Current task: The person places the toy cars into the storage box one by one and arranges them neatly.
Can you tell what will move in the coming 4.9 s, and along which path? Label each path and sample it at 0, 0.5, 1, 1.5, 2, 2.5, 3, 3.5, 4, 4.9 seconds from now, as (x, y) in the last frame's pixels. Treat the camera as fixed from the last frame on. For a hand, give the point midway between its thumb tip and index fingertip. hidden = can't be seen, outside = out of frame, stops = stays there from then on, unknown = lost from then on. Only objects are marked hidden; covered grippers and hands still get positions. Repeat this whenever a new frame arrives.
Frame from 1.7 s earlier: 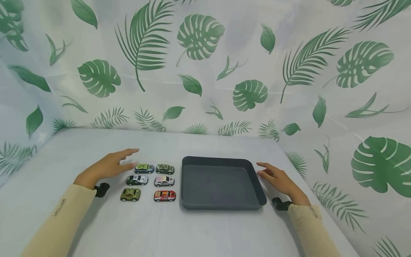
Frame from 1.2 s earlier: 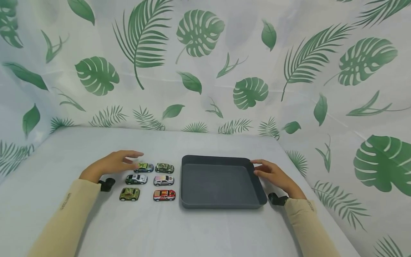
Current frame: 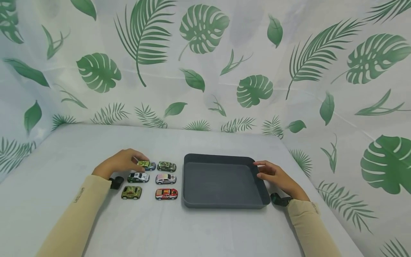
lime green and blue toy car: (146, 166) (146, 163) (147, 160) (149, 159) (151, 158) (154, 159) (157, 158) (161, 153) (170, 153) (183, 153)
left hand: (154, 167) (153, 165) (155, 161) (157, 160) (161, 160) (163, 160) (165, 159) (169, 155) (177, 154) (190, 153)

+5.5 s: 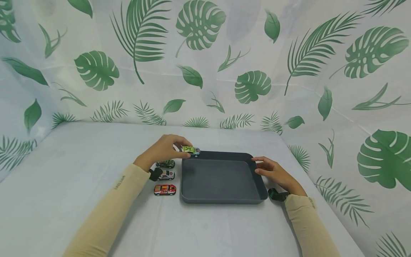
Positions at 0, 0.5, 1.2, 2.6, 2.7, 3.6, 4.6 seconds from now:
lime green and blue toy car: (190, 151) (195, 151) (205, 151) (223, 153) (224, 154) (233, 159) (237, 162)
left hand: (198, 152) (203, 151) (213, 152) (231, 154) (232, 155) (241, 159) (245, 161)

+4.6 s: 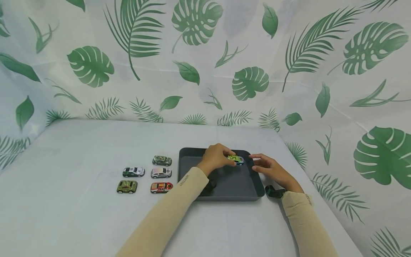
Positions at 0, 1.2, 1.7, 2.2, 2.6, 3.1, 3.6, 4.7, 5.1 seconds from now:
left hand: (242, 159) (243, 161) (243, 162) (241, 161) (241, 157) (242, 154) (240, 154) (234, 157) (228, 160)

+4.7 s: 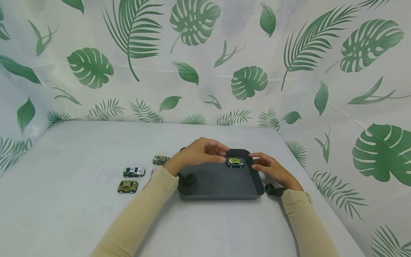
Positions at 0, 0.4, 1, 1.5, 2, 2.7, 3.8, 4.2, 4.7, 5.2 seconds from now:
left hand: (233, 156) (227, 159) (221, 159) (213, 160) (207, 162) (195, 164) (176, 162) (169, 159) (163, 158) (149, 152)

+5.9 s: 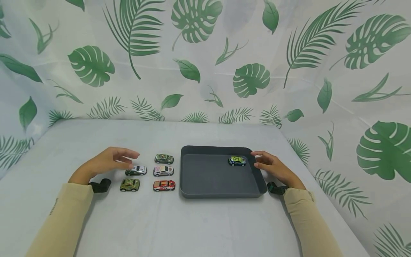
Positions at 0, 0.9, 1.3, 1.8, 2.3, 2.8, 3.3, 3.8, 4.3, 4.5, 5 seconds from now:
white and dark green toy car: (136, 171) (137, 170) (137, 170) (137, 167) (138, 161) (145, 158) (152, 158) (159, 159) (166, 161) (170, 160) (180, 158)
left hand: (144, 161) (144, 169) (145, 171) (145, 168) (146, 162) (154, 158) (161, 159) (167, 160) (176, 160) (179, 160) (188, 159)

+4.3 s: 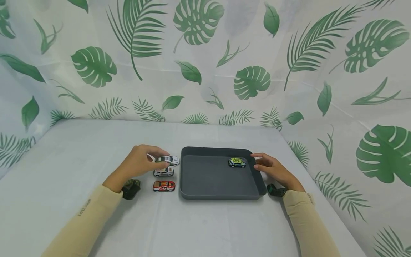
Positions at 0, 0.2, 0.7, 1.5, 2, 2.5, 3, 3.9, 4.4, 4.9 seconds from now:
white and dark green toy car: (167, 161) (171, 160) (181, 158) (191, 157) (198, 156) (206, 155) (214, 155) (223, 157) (229, 161) (234, 163)
left hand: (176, 160) (179, 160) (188, 159) (199, 158) (205, 157) (213, 155) (221, 155) (231, 157) (237, 160) (241, 163)

